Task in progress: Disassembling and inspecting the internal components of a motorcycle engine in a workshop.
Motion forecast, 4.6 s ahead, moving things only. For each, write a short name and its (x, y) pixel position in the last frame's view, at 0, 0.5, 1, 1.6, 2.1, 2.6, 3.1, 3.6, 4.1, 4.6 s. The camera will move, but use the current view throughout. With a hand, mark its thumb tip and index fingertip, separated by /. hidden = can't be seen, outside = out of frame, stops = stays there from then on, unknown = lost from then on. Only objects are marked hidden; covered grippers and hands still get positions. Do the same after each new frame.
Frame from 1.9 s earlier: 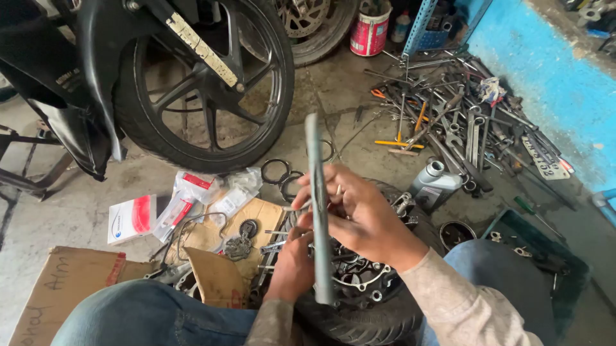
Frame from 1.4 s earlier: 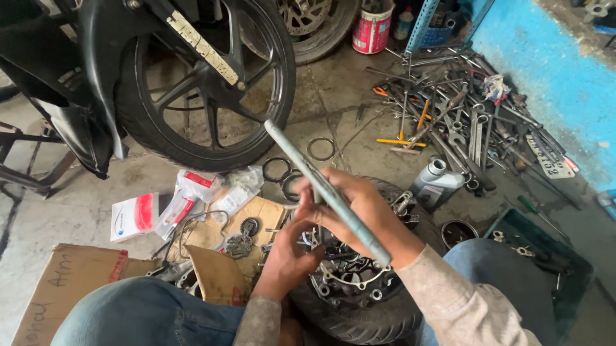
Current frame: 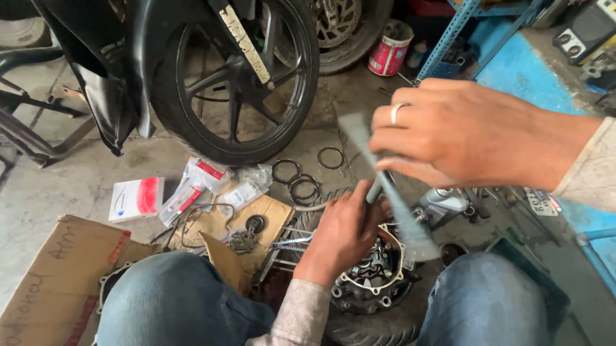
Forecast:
grey T-handle socket wrench: (385, 183) (371, 188) (382, 174) (368, 188) (375, 182) (377, 186) (384, 179) (381, 181) (377, 183) (388, 190)
left hand: (381, 206)/(377, 189) (390, 211)/(391, 203) (379, 206)/(375, 188) (380, 204)/(365, 180) (384, 203)/(372, 202) (378, 207)/(379, 203) (391, 205)/(373, 212) (387, 207)/(371, 218) (383, 211)/(367, 216) (375, 212)/(370, 208)
right hand: (389, 173)/(387, 148) (408, 176)/(343, 191) (398, 159)/(367, 139) (394, 179)/(405, 158) (378, 146)/(391, 134) (397, 185)/(387, 152) (394, 163)/(359, 153) (376, 168)/(337, 149) (375, 183)/(438, 187) (348, 197)/(377, 174)

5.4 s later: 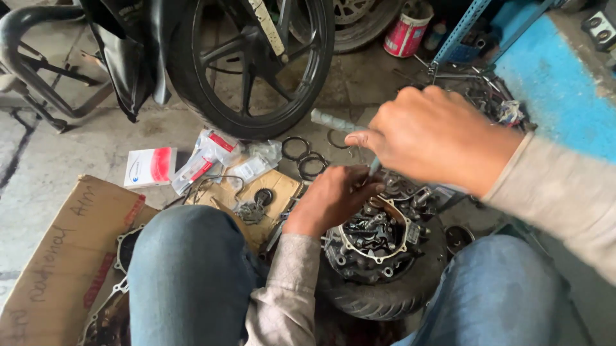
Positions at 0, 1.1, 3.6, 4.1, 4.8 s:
grey T-handle socket wrench: (375, 156) (382, 180) hidden hidden hidden
left hand: (381, 188)/(374, 182) (422, 237)/(307, 123) unknown
right hand: (363, 143)/(392, 143) (360, 179)/(375, 167) unknown

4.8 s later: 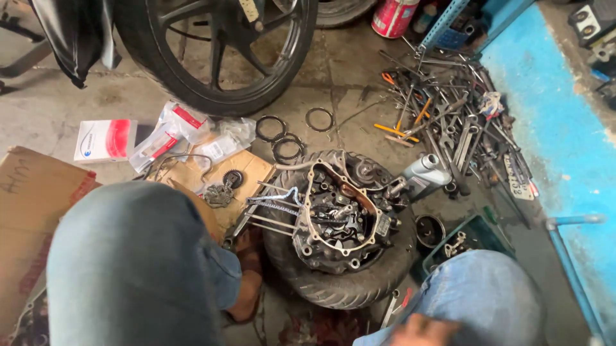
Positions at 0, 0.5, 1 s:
grey T-handle socket wrench: hidden (463, 282) (486, 260)
left hand: (445, 333)/(450, 323) (426, 246)/(416, 237) (418, 243)/(415, 234)
right hand: (470, 322)/(463, 312) (465, 276)/(461, 267) (589, 267)/(547, 262)

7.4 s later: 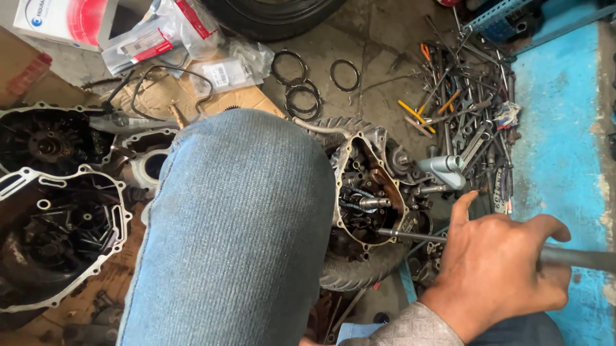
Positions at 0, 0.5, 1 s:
grey T-handle socket wrench: (520, 252) (518, 256) (539, 224)
left hand: (556, 273)/(556, 249) (556, 258)/(550, 251) (572, 223)/(587, 200)

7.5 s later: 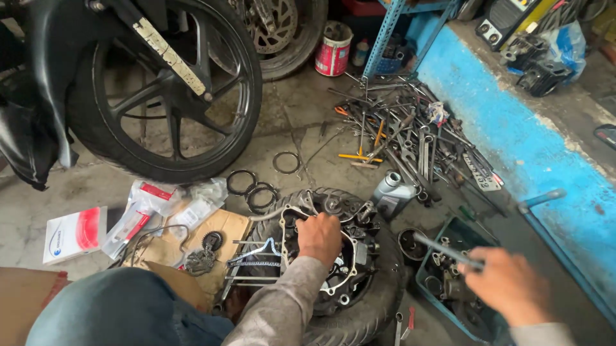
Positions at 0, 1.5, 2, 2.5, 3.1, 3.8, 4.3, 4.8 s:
grey T-handle socket wrench: (462, 258) hidden hidden hidden hidden (433, 322) (433, 322) hidden
small dark metal engine part: hidden hidden hidden (353, 209) (395, 199) (411, 217) (410, 230) (410, 308)
left hand: (333, 233)/(332, 231) (315, 231)/(310, 223) (323, 233)/(317, 228) (335, 197)/(327, 192) (370, 188)/(362, 185) (404, 213)/(398, 200) (399, 226)/(389, 213) (408, 317)/(397, 313)
right hand: (463, 267)/(472, 257) (347, 269)/(348, 254) (353, 262)/(353, 256) (381, 225)/(378, 219) (422, 223)/(414, 212) (427, 236)/(427, 227) (425, 245)/(424, 236) (419, 299)/(413, 290)

